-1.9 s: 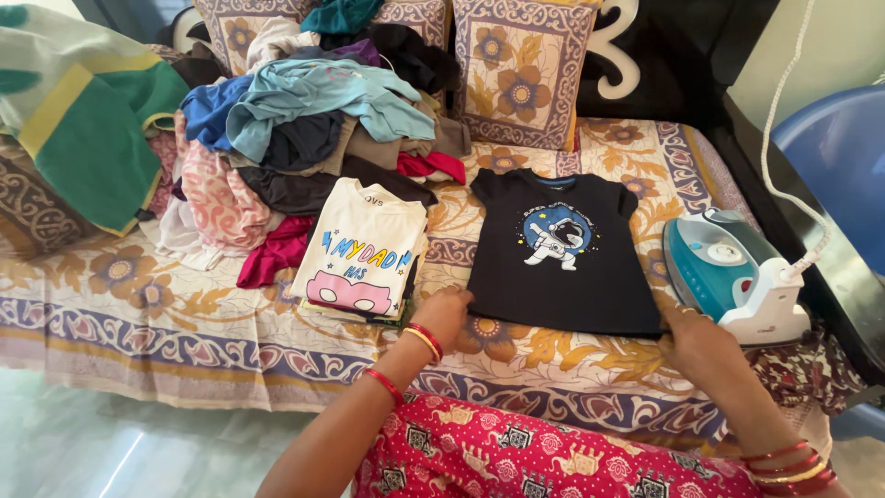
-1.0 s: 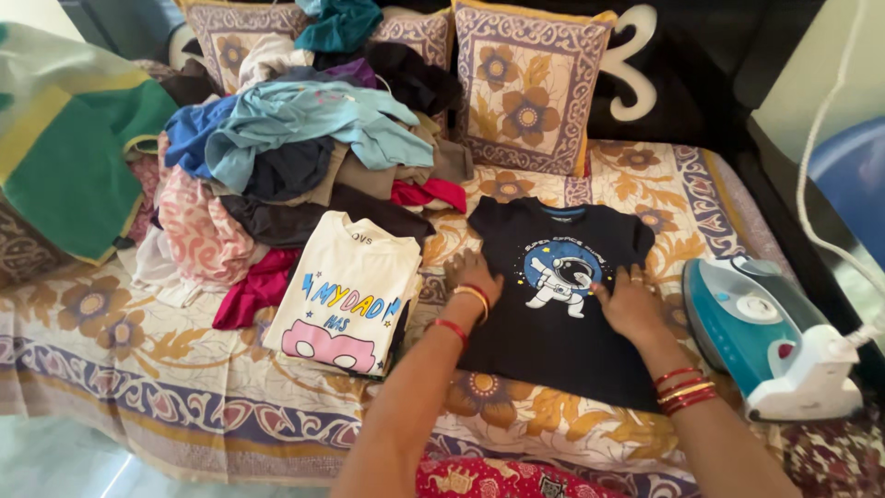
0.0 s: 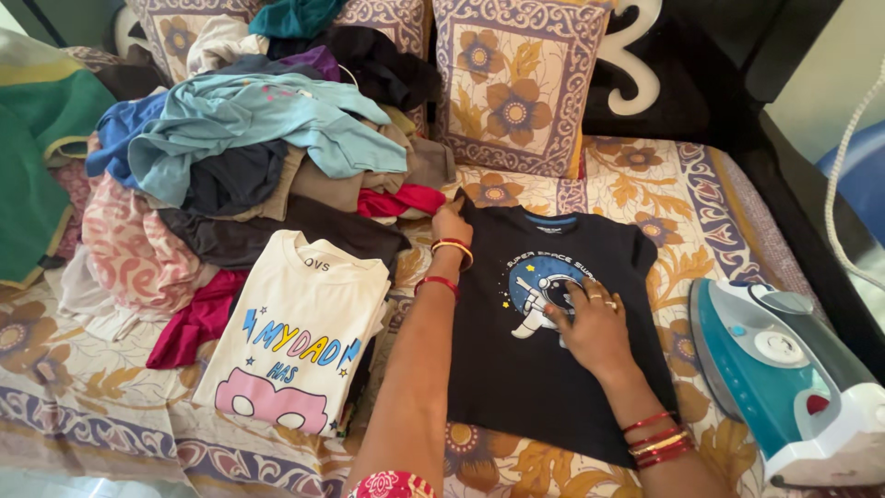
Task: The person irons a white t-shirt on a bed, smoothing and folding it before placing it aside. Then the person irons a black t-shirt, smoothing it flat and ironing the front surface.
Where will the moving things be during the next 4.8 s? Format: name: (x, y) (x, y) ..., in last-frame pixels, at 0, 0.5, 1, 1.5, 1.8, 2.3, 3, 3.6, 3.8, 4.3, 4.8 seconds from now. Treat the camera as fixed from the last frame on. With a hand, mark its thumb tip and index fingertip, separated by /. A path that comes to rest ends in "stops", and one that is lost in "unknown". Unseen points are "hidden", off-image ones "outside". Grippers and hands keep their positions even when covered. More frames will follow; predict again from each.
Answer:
left hand: (460, 221)/(462, 198) (485, 258)/(434, 223) (465, 323)/(420, 284) (442, 383)/(432, 341) (478, 358)/(463, 327) (574, 335)/(536, 278) (572, 340)/(535, 284) (572, 342)/(537, 286) stops
right hand: (548, 308)/(569, 283) (552, 305)/(570, 281) (552, 312)/(573, 282) (550, 393)/(571, 333) (561, 478)/(547, 420) (652, 253)/(652, 247) (676, 232)/(686, 228) (562, 243)/(583, 223) (599, 228)/(608, 217) (599, 229)/(610, 212) (559, 311)/(592, 283)

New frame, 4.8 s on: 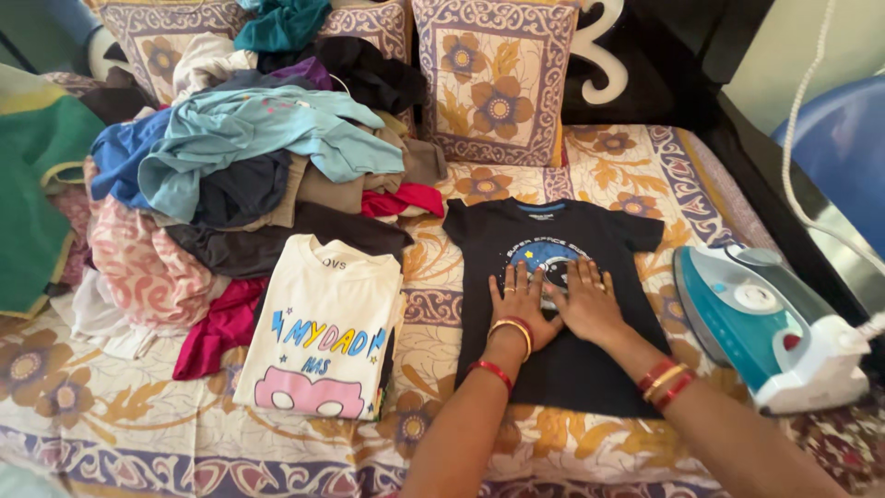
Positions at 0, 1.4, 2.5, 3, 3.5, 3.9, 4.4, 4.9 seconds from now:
teal and white steam iron: (763, 321) (759, 312) (561, 263) (553, 257) (640, 313) (601, 227) (622, 282) (579, 248)
right hand: (552, 287)/(578, 259) (724, 265)/(763, 243) (537, 236)/(571, 230) (533, 225)/(555, 221) (628, 278)/(657, 288) (613, 186)/(618, 189) (624, 250)/(635, 240) (591, 221)/(599, 208)

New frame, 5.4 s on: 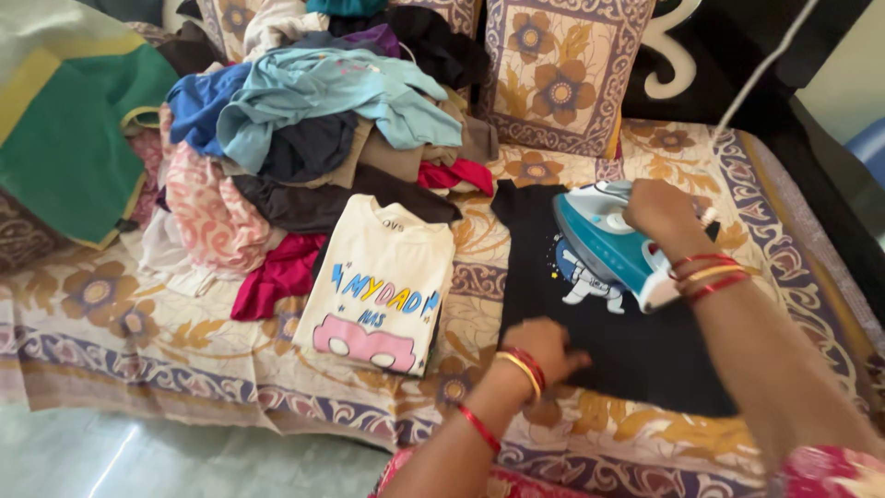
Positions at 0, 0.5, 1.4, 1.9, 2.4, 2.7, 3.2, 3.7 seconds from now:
teal and white steam iron: (619, 242) (624, 315) (626, 383) (636, 245) (655, 263) (711, 363) (729, 337) (702, 260)
left hand: (584, 358)/(559, 346) (511, 314)/(495, 292) (495, 291)/(487, 266) (569, 307)/(552, 273) (577, 328)/(547, 286) (558, 326)/(540, 289) (618, 364)/(586, 304) (617, 368)/(583, 305)
right hand: (632, 212)/(636, 204) (635, 282)/(651, 272) (637, 360)/(631, 320) (656, 223)/(668, 207) (673, 241)/(672, 221) (735, 338)/(719, 298) (767, 305)/(768, 289) (726, 227)/(734, 224)

